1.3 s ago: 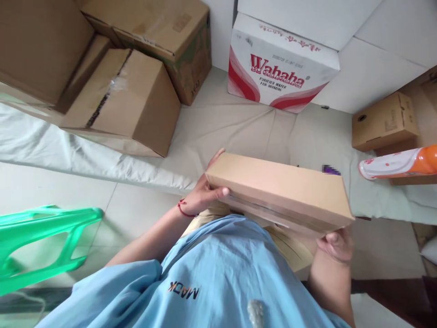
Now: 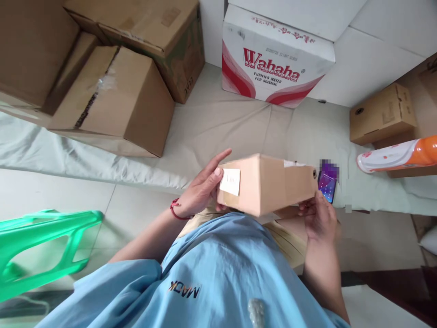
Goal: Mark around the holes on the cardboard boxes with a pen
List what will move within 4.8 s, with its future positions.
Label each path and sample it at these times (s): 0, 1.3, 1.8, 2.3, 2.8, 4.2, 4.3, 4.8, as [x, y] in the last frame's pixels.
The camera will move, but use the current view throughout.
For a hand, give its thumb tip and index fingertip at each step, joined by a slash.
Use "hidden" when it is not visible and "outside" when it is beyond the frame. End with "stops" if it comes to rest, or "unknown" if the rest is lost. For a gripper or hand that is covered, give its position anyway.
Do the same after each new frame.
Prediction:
long narrow cardboard box: [268, 184] [280, 170] [262, 182] [240, 167] stops
black pen with clear barrel: [289, 170] [289, 170] [289, 170] [289, 170] hidden [321, 159] [318, 158] [310, 161]
left hand: [224, 166]/[232, 154] [232, 174]/[233, 190] unknown
right hand: [319, 192]/[307, 200] [325, 195]/[322, 185] [302, 201]/[310, 190] [286, 179]/[285, 176] [285, 171]/[289, 157] [302, 154]/[310, 159] [306, 149]/[310, 157] [292, 155]/[291, 158]

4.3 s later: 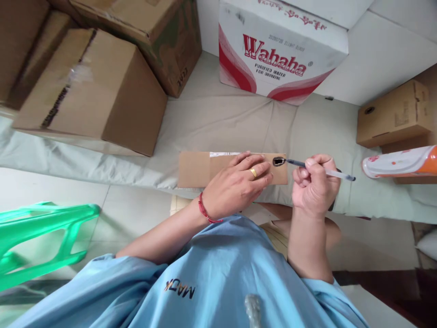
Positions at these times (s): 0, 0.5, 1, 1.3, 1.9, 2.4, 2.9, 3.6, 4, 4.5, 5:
black pen with clear barrel: [320, 169] [311, 171] [307, 173] [308, 173] [306, 175] [308, 177] [305, 179] [306, 179] [306, 178] [301, 183] [292, 183]
right hand: [308, 158]/[311, 165] [292, 162]/[290, 164] [290, 163]/[290, 165] [292, 163]/[292, 165] [292, 163]/[291, 165] [296, 166]/[295, 167] [295, 167]/[293, 165] [298, 168]/[295, 166] [298, 168]/[297, 167] [294, 171]/[292, 171] [289, 170]/[286, 171]

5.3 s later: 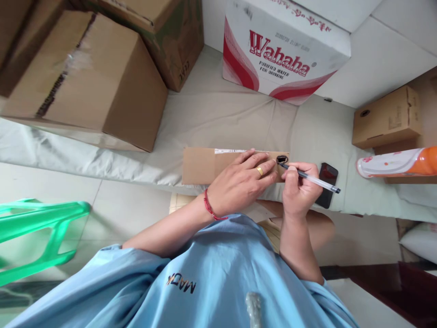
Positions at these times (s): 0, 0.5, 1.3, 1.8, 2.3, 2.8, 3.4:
black smartphone: [326, 185] [326, 185] [326, 185] [327, 182] [322, 191] [304, 190] [297, 186]
left hand: [269, 181]/[277, 175] [268, 181]/[278, 174] [268, 181]/[266, 178] stops
right hand: [291, 166]/[289, 168] [290, 163]/[289, 163] [296, 179]/[298, 168] [308, 187]/[336, 188] [307, 194]/[327, 195] [276, 204]/[309, 190] [271, 197]/[305, 181]

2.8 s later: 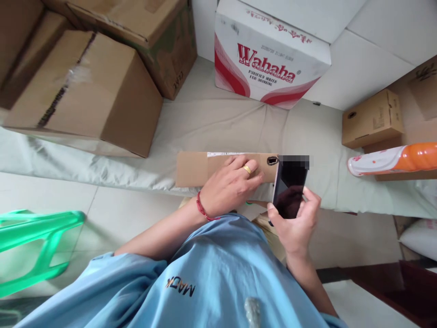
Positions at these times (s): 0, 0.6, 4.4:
black smartphone: [290, 187] [282, 184] [313, 187]
left hand: [260, 181]/[257, 179] [259, 181]/[258, 178] [196, 162]/[192, 148]
right hand: [269, 204]/[300, 189] [263, 197]/[294, 180] [265, 172]/[269, 155]

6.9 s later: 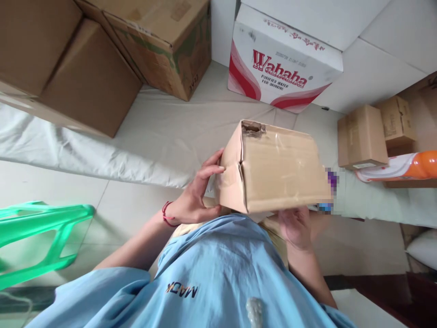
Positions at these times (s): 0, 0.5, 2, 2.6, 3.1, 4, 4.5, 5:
cardboard box with torn corner: [274, 169] [258, 188] [291, 160] [275, 145] [273, 148] stops
black pen with clear barrel: hidden hidden hidden [388, 168] [380, 70] [344, 43] [352, 26] [351, 23]
right hand: [284, 206]/[281, 188] [295, 208]/[285, 196] [300, 186]/[295, 182] [346, 158]/[357, 164] [328, 107]/[324, 112] [311, 106]/[306, 113] [316, 102]/[311, 110] [319, 112]/[312, 119]

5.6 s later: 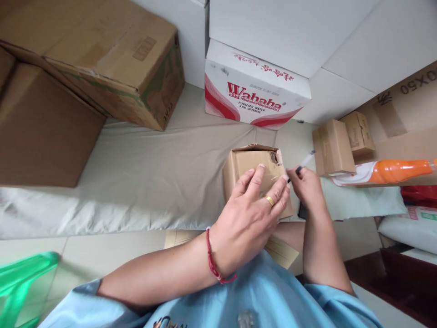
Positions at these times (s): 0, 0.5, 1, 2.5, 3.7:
cardboard box with torn corner: [258, 182] [258, 182] [273, 186] [271, 186] [215, 198]
black pen with clear barrel: [301, 166] [288, 186] stops
black smartphone: hidden [311, 198] [307, 199] hidden [322, 207]
left hand: [276, 213]/[287, 189] [257, 217]/[257, 178] [289, 223]/[301, 213] [286, 223]/[294, 212] [190, 202]/[182, 178]
right hand: [287, 168]/[290, 178] [302, 193]/[314, 189] [297, 201]/[312, 203] unknown

